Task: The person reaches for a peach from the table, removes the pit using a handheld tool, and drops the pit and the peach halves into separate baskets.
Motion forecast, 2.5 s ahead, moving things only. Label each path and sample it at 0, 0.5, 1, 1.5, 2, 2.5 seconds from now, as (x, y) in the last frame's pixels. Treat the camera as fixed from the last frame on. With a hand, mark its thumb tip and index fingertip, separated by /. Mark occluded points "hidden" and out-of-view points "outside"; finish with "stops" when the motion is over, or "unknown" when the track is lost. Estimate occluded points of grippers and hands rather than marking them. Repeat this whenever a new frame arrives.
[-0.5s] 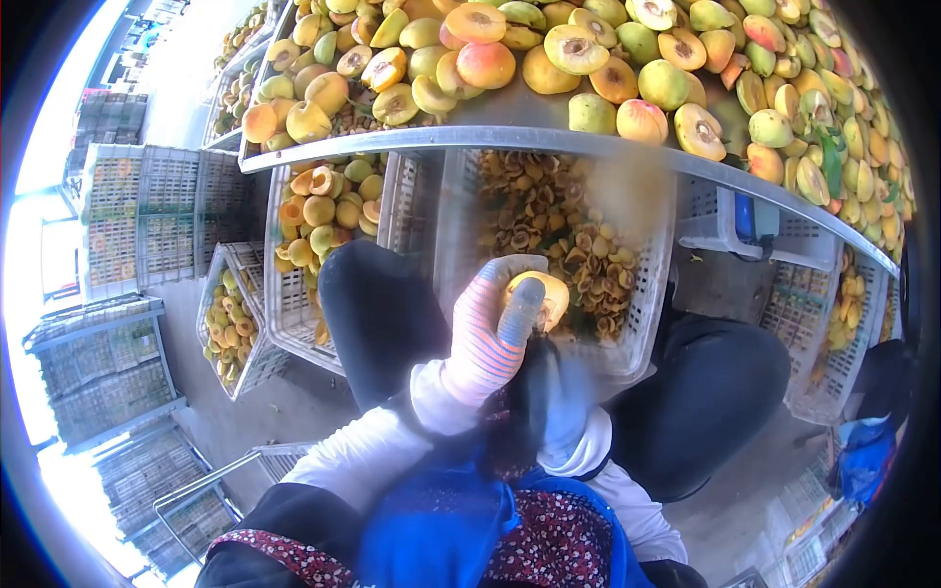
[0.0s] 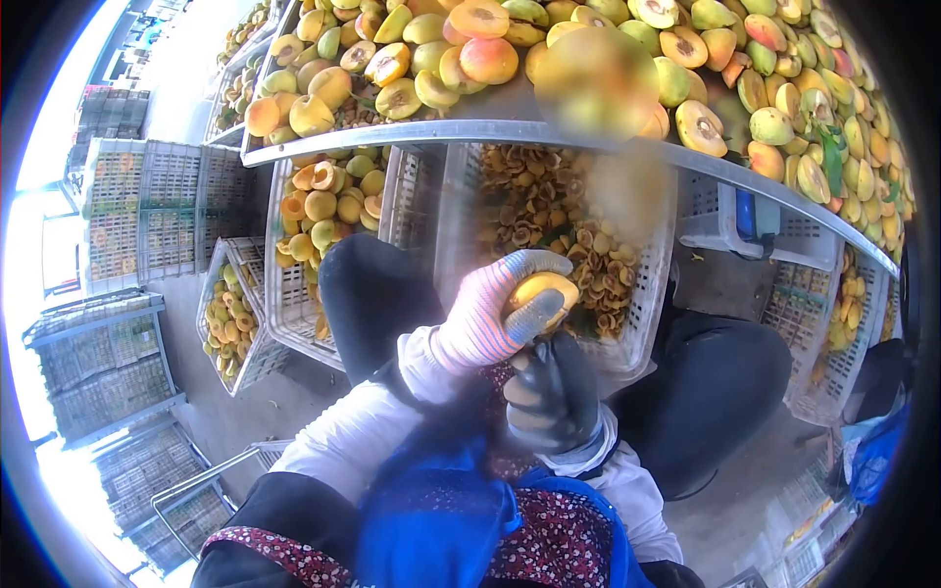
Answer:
yellow peach half: (541, 298) (369, 260) hidden hidden hidden hidden
red-blushed yellow peach half: (488, 60) (488, 60) (495, 56) (555, 257) (537, 294) (538, 294)
metal pitting tool: (541, 350) (552, 307) (548, 292) (561, 275) (539, 316) (535, 327)
left hand: (559, 295)/(566, 273) (353, 241)/(364, 225) (485, 70)/(492, 27) (555, 230)/(568, 232) (553, 273)/(549, 280) (545, 272)/(553, 280)
right hand: (560, 333)/(536, 375) (567, 326)/(541, 358) (559, 310)/(525, 335) (554, 312)/(559, 305) (534, 345)/(542, 329) (532, 359)/(538, 339)

